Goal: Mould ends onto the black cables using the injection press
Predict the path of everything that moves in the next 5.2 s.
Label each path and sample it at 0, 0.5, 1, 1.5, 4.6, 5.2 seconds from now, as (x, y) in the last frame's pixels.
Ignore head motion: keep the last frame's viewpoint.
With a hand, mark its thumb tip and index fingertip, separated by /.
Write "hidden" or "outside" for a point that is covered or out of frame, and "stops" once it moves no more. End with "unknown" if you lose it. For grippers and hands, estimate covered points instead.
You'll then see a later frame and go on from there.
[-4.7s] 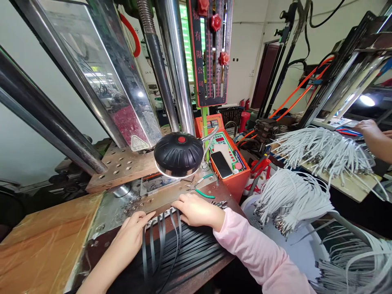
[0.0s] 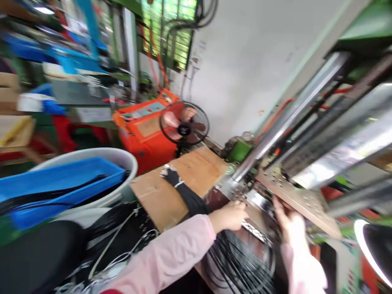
left hand: (242, 224)/(247, 223) (239, 219)/(248, 222) (237, 218)/(248, 221) (229, 220)/(237, 209) unknown

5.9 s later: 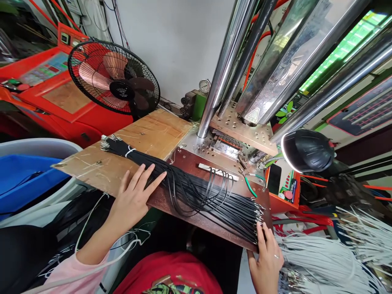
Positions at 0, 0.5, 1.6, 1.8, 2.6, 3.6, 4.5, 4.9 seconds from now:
left hand: (146, 197)/(165, 175) (145, 198)/(164, 174) (144, 198)/(164, 175) (144, 198)/(164, 175) (158, 190)/(168, 170) (199, 162)/(204, 163) stops

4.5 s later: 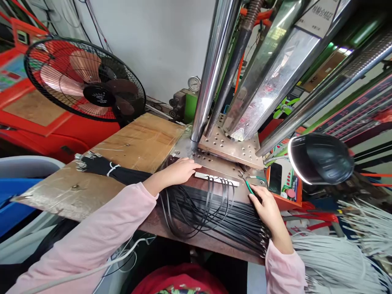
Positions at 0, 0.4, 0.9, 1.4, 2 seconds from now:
right hand: (251, 194)/(249, 186) (252, 193)/(248, 186) (252, 194)/(249, 186) (252, 194)/(249, 186) (264, 188)/(260, 183)

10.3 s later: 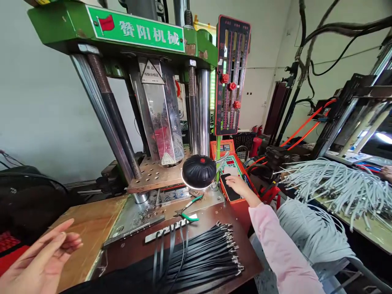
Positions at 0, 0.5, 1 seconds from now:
right hand: (226, 184)/(223, 181) (237, 188)/(237, 188) (233, 187)/(236, 190)

